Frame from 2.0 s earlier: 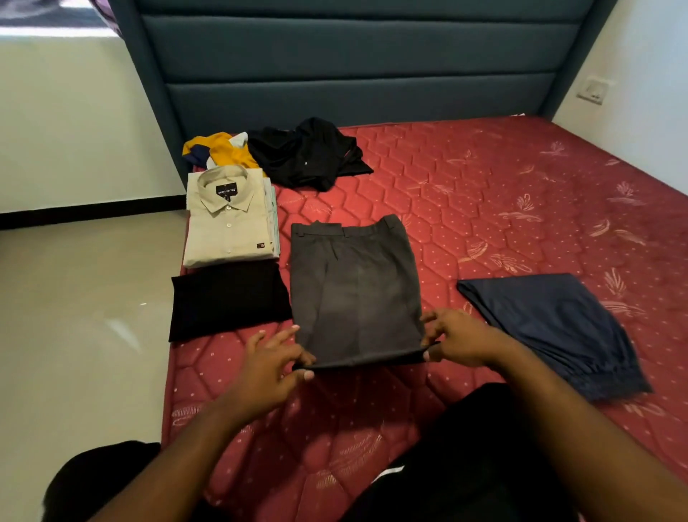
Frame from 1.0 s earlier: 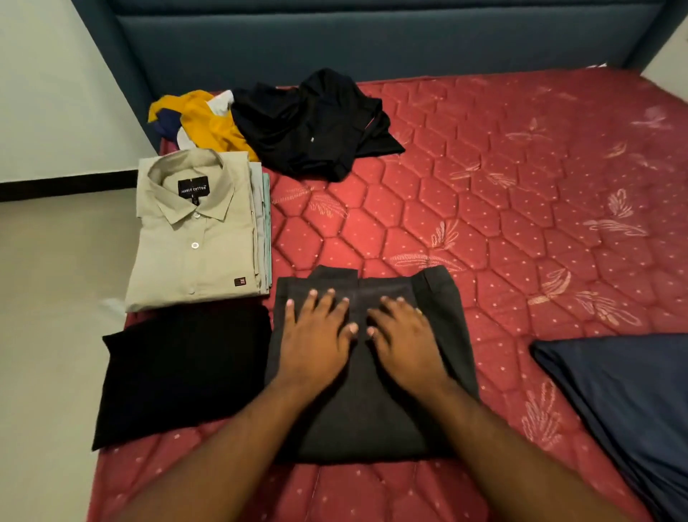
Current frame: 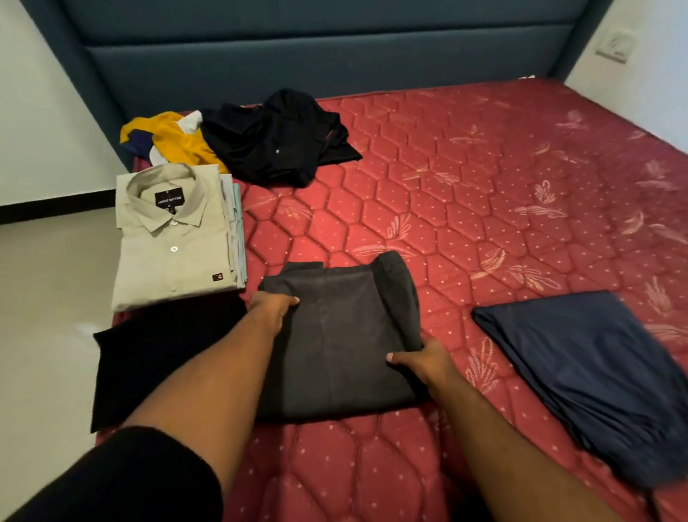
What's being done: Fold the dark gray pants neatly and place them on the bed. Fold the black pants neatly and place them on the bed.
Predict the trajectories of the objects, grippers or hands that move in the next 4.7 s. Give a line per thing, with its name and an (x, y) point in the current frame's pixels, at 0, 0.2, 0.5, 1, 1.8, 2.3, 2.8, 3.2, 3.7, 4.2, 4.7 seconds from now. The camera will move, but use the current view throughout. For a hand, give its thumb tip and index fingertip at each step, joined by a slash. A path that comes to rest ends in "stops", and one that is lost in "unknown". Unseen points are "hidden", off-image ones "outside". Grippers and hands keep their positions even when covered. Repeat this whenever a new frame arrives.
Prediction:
dark gray pants: (340, 340) (334, 340) (390, 282) (474, 249) (490, 231) stops
black pants: (277, 138) (277, 138) (277, 138) (277, 138) (277, 138) (294, 156) (328, 292) (416, 401) (305, 459) (304, 443) (307, 449)
left hand: (298, 298)/(275, 298) (302, 300)/(294, 292) (361, 248)/(360, 240) (431, 238)/(406, 225) (308, 219)/(288, 207) (305, 226)/(284, 194) (315, 429)/(320, 409) outside/(373, 480) (249, 519)/(247, 449) (277, 494)/(288, 459) (280, 513)/(277, 477)
right hand: (381, 358)/(405, 350) (395, 358)/(398, 336) (464, 279)/(467, 248) (502, 245)/(511, 236) (320, 208)/(319, 194) (311, 220)/(310, 214) (365, 444)/(351, 409) (465, 521)/(327, 455) outside outside outside

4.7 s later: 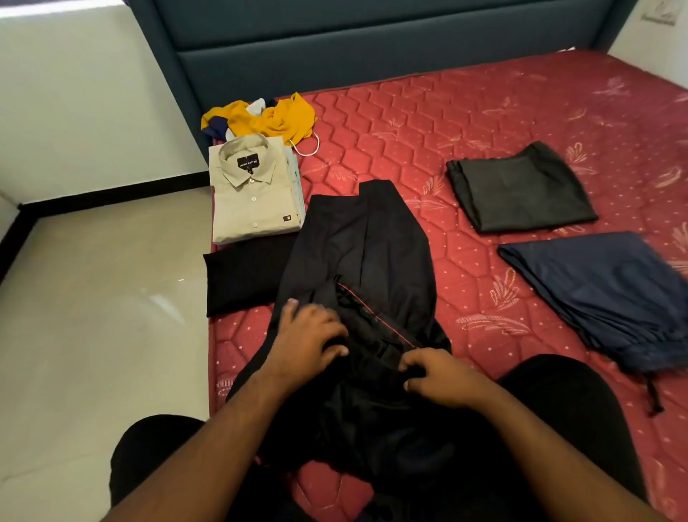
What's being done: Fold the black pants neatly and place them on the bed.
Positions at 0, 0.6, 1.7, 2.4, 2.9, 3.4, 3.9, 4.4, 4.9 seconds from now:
black pants: (360, 328) (354, 325) (358, 320) (359, 324) (325, 312) (332, 259) (384, 86) (375, 77) (388, 182)
left hand: (344, 353)/(341, 334) (345, 340)/(347, 338) (356, 309)/(362, 292) (353, 305)/(348, 273) (281, 227)/(298, 203) (213, 128)/(217, 92) outside unknown
right hand: (408, 385)/(401, 381) (366, 351)/(362, 337) (380, 301)/(369, 261) (376, 296)/(383, 269) (400, 305)/(400, 335) (428, 140)/(448, 149) outside unknown

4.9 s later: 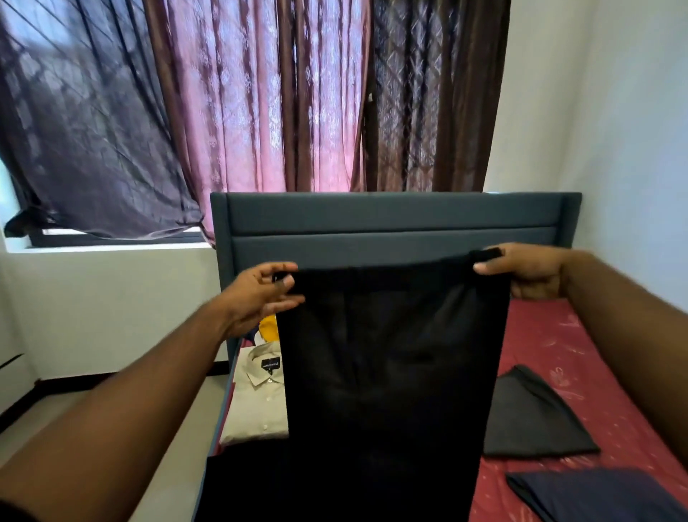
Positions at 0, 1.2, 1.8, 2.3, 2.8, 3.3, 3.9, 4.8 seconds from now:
black pants: (389, 398) (388, 468) outside (386, 465) (380, 450) (382, 447) (371, 520) outside
left hand: (288, 283)/(295, 268) (274, 517)/(291, 503) outside (367, 419)/(357, 410) (357, 409)/(353, 412) (357, 403)/(356, 413) (334, 479)/(319, 462) outside
right hand: (470, 277)/(462, 274) outside outside (421, 442)/(413, 435) (389, 427)/(385, 431) (407, 409)/(411, 417) (403, 480)/(397, 517) outside

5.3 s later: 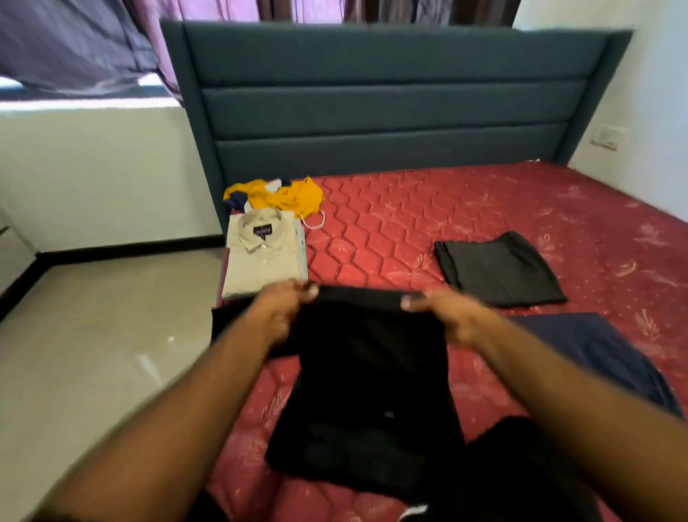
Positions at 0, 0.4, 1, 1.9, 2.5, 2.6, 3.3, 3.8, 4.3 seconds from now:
black pants: (368, 387) (397, 92) (389, 143) (412, 201) (298, 246) (291, 247) (432, 232) (400, 214) (400, 91)
left hand: (323, 292)/(323, 284) outside outside (334, 60)/(332, 44) (317, 28)/(324, 23) (302, 23)/outside (322, 85)/(325, 72) (339, 37)/(340, 41) outside
right hand: (400, 316)/(395, 313) outside outside (472, 24)/(486, 24) (404, 132)/(404, 115) (409, 130)/(408, 117) (487, 19)/(495, 4) (495, 47)/(484, 44) outside

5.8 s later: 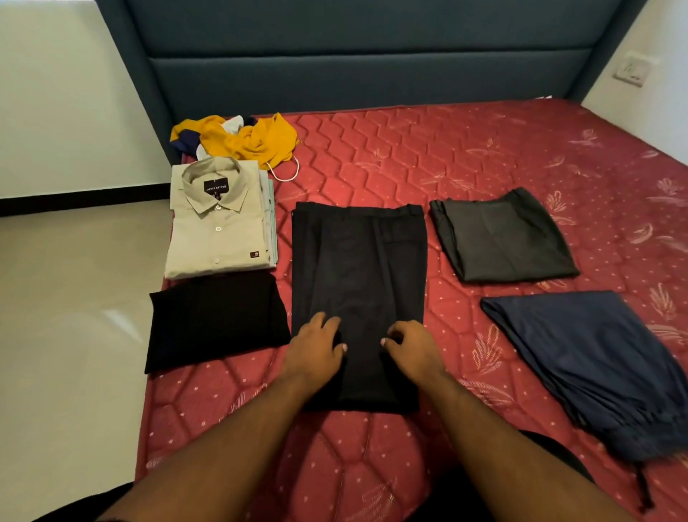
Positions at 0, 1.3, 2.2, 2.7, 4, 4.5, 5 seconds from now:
black pants: (359, 301) (355, 303) (357, 300) (356, 306) (353, 315) (353, 293) (351, 301)
left hand: (344, 344)/(338, 317) (327, 232)/(310, 228) (311, 377)/(310, 385) (299, 417)/(302, 402) (313, 306)/(308, 293) (315, 249)/(308, 244) (317, 232)/(302, 224)
right hand: (383, 342)/(389, 341) (363, 239)/(374, 233) (395, 373)/(395, 371) (400, 410)/(403, 403) (374, 314)/(379, 317) (367, 250)/(369, 251) (367, 237)/(370, 233)

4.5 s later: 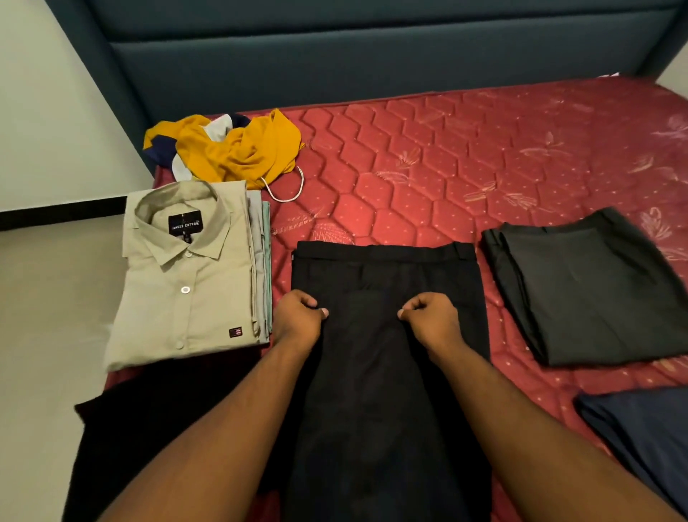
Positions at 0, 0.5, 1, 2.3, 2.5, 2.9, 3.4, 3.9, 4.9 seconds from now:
black pants: (382, 382) (378, 390) (389, 414) outside outside outside (420, 514) (414, 516) (678, 290)
left hand: (324, 311)/(315, 306) (328, 285)/(307, 271) outside/(357, 474) outside outside (371, 457)/(370, 416) (407, 498)/(391, 432) outside/(275, 513) (606, 313)/(590, 264)
right hand: (400, 314)/(403, 316) (399, 290)/(403, 283) (403, 445)/(405, 413) outside outside (456, 447)/(446, 424) (470, 454)/(492, 407) outside/(543, 510) outside

